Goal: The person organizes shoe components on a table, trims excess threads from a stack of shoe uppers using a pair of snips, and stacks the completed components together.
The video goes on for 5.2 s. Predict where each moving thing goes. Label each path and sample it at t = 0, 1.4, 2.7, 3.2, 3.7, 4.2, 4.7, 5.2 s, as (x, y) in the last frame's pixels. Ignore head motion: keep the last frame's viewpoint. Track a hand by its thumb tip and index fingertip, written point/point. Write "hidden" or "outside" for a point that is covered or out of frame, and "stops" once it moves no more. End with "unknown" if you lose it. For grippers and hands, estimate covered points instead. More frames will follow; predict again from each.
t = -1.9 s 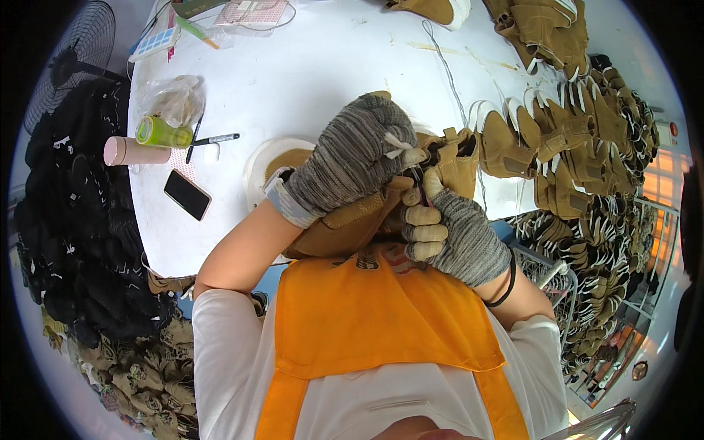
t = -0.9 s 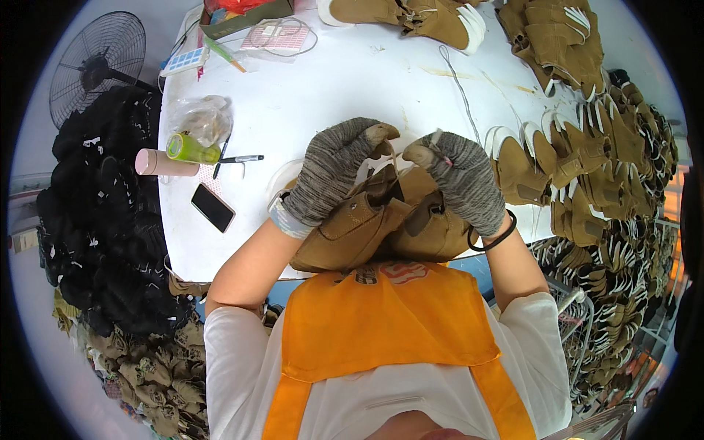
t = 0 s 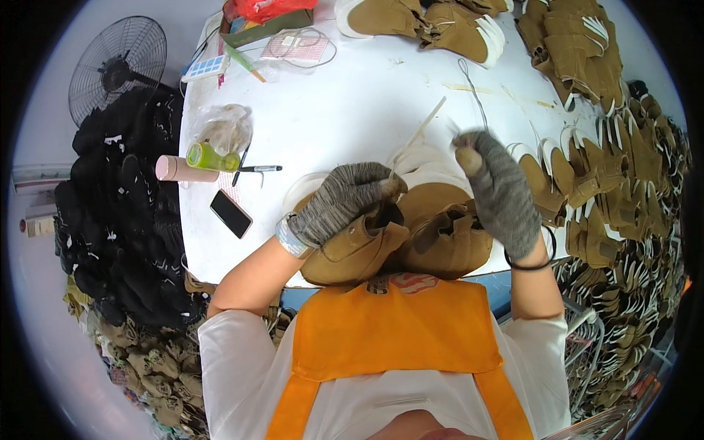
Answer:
pink thread snips: (456, 133) (440, 155) (521, 104) (478, 186) (479, 189) stops
white tie string: (417, 135) (390, 185) hidden (385, 207) (445, 158) hidden hidden hidden
stack of brown shoe uppers: (347, 242) (347, 242) (347, 242) (340, 224) (351, 174) (351, 134) (360, 139) (356, 134)
stack of brown shoe uppers: (440, 220) (440, 220) (440, 220) (434, 216) (442, 165) (437, 134) (433, 138) (448, 154)
left hand: (394, 188)/(399, 193) (399, 217)/(415, 202) (368, 152)/(390, 157) (297, 193)/(311, 188) (308, 171)/(340, 172) (310, 123)/(317, 121) (328, 138)/(313, 130) (420, 205)/(438, 187)
right hand: (456, 160)/(459, 148) (427, 170)/(439, 193) (510, 118)/(499, 124) (490, 192)/(487, 190) (458, 168)/(457, 157) (465, 143)/(467, 120) (463, 149)/(464, 140) (429, 254)/(426, 235)

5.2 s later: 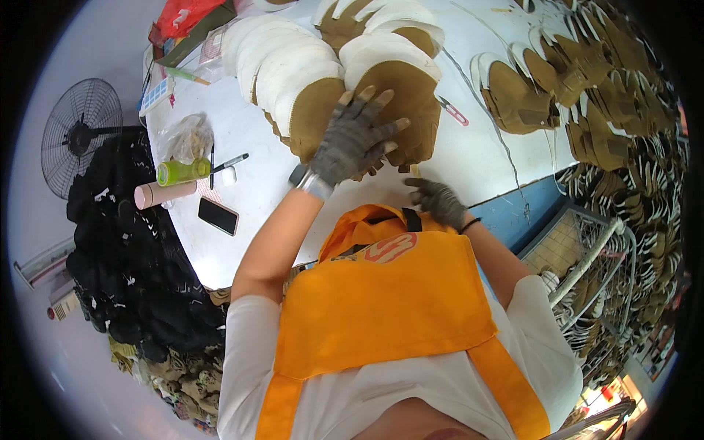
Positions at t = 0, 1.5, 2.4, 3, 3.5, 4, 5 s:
white tie string: hidden (512, 193) (547, 126) (559, 114) (534, 183) (573, 174) (568, 232)
stack of brown shoe uppers: (391, 77) (388, 60) stops
left hand: (384, 141)/(396, 116) (466, 97)/(475, 108) (519, 140)/(513, 143) (510, 134)/(515, 139) (493, 111)/(497, 116) (506, 159)/(510, 161) (544, 163)/(547, 149)
right hand: (420, 192)/(410, 174) (508, 231)/(500, 230) (549, 170)/(551, 170) (518, 211)/(519, 206) (524, 178)/(525, 156) (576, 139)/(552, 115) (560, 160)/(566, 119)

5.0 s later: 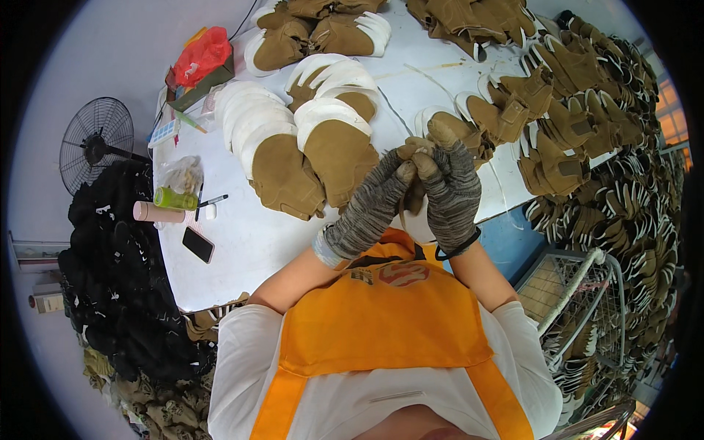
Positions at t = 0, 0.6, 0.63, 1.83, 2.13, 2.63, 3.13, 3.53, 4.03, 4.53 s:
white tie string: (403, 203) (424, 157) (431, 155) (400, 181) (401, 186) (409, 183) (406, 189) (392, 187) (410, 164) (418, 200)
left hand: (408, 166)/(424, 159) (419, 163)/(418, 152) (421, 161)/(421, 149) (393, 186)/(395, 174) (400, 186)/(402, 173) (399, 191)/(401, 182) (403, 192)/(408, 176) (383, 177)/(384, 174) (405, 191)/(398, 180) (407, 206)/(408, 200)
right hand: (422, 160)/(431, 127) (436, 157)/(434, 150) (441, 153)/(439, 146) (415, 181)/(409, 179) (417, 180)/(406, 180) (411, 195)/(414, 182) (424, 185)/(406, 192) (398, 203)/(392, 193) (410, 179)/(402, 171) (423, 196)/(425, 192)

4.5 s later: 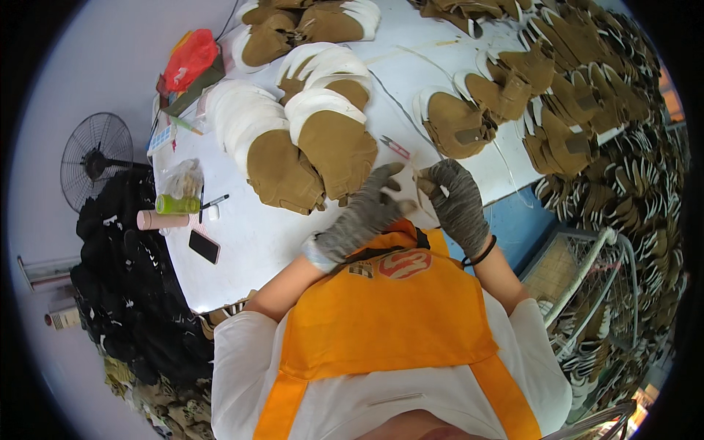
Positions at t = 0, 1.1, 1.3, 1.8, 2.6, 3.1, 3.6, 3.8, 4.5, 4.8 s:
white tie string: (417, 189) (524, 198) (513, 108) (495, 149) hidden hidden hidden hidden hidden hidden
stack of brown shoe uppers: (267, 150) (267, 150) (267, 150) (267, 150) (227, 144) (215, 150) (207, 141) (232, 138) stops
stack of brown shoe uppers: (328, 119) (328, 119) (328, 119) (328, 119) (321, 100) (310, 93) stops
single brown shoe upper: hidden hidden hidden hidden (264, 146) (266, 147) (276, 144) (282, 156) (245, 176) (235, 188)
left hand: (405, 196)/(406, 189) (408, 129)/(407, 158) (400, 37)/(410, 23) (436, 224)/(442, 210) (286, 177)/(276, 171) (266, 180)/(270, 181) (255, 156)/(258, 162) (258, 161)/(261, 165) (227, 206)/(248, 173) (231, 226)/(240, 193)
right hand: (422, 184)/(424, 179) (550, 152)/(532, 164) (555, 149)/(551, 146) (508, 169)/(513, 163) (379, 160)/(364, 134) (310, 161)/(294, 149) (310, 155)/(303, 148) (314, 162)/(302, 148) (303, 169)/(287, 136) (310, 149)/(312, 140)

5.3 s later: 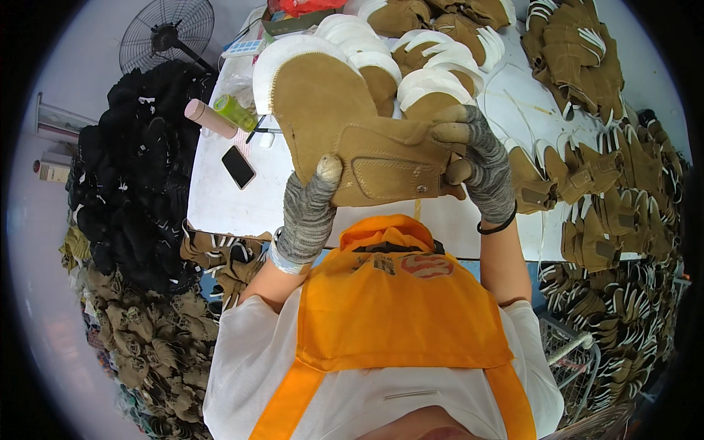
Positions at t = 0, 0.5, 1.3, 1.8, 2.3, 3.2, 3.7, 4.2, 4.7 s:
pink thread snips: (469, 175) (469, 175) (469, 175) (469, 175) (469, 175) (474, 159) (426, 192) (421, 197) (430, 176)
single brown shoe upper: (352, 132) (367, 156) (418, 195) (410, 180) (414, 178) (412, 197) (418, 193) (413, 194) (412, 175)
left hand: (329, 164)/(333, 132) (305, 145)/(335, 131) (392, 205)/(389, 161) (398, 195)/(393, 184) (413, 198)/(405, 169) (393, 197)/(390, 186) (411, 206)/(402, 196) (407, 209)/(400, 199) (390, 182)/(385, 166)
right hand: (447, 180)/(437, 128) (440, 149)/(441, 113) (421, 179)/(412, 164) (419, 192)/(421, 167) (431, 186)/(433, 172) (467, 168)/(462, 169) (441, 199)/(429, 189) (444, 200)/(434, 192) (408, 186)/(420, 171)

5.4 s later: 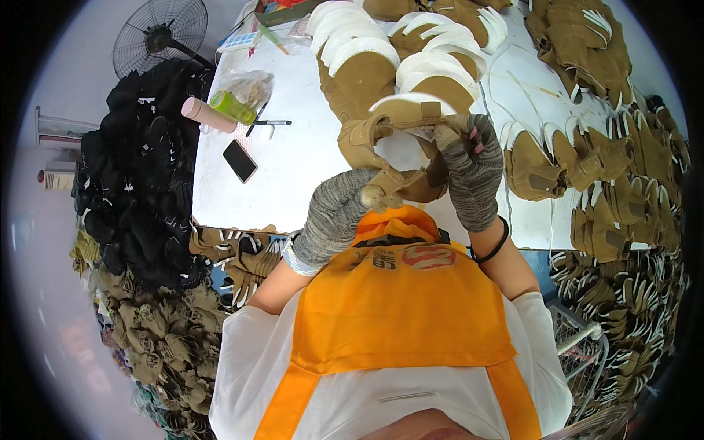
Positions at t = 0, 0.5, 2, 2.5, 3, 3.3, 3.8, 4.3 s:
pink thread snips: (473, 134) (465, 128) (450, 147) (473, 154) (437, 154) (425, 168) (417, 155) (415, 178)
single brown shoe upper: (396, 148) (388, 147) (361, 155) (351, 140) (347, 143) (346, 147) (375, 208) (375, 229)
left hand: (376, 194)/(383, 175) (351, 174)/(372, 190) (317, 165)/(360, 145) (327, 178)/(347, 146) (346, 178)/(336, 150) (345, 176)/(336, 149) (375, 244)/(385, 144) (386, 251)/(380, 202)
right hand: (440, 131)/(445, 128) (434, 129)/(435, 122) (414, 168)/(417, 148) (440, 173)/(428, 139) (421, 162)/(406, 158) (404, 175)/(400, 174) (404, 177)/(396, 154) (397, 196)/(403, 181)

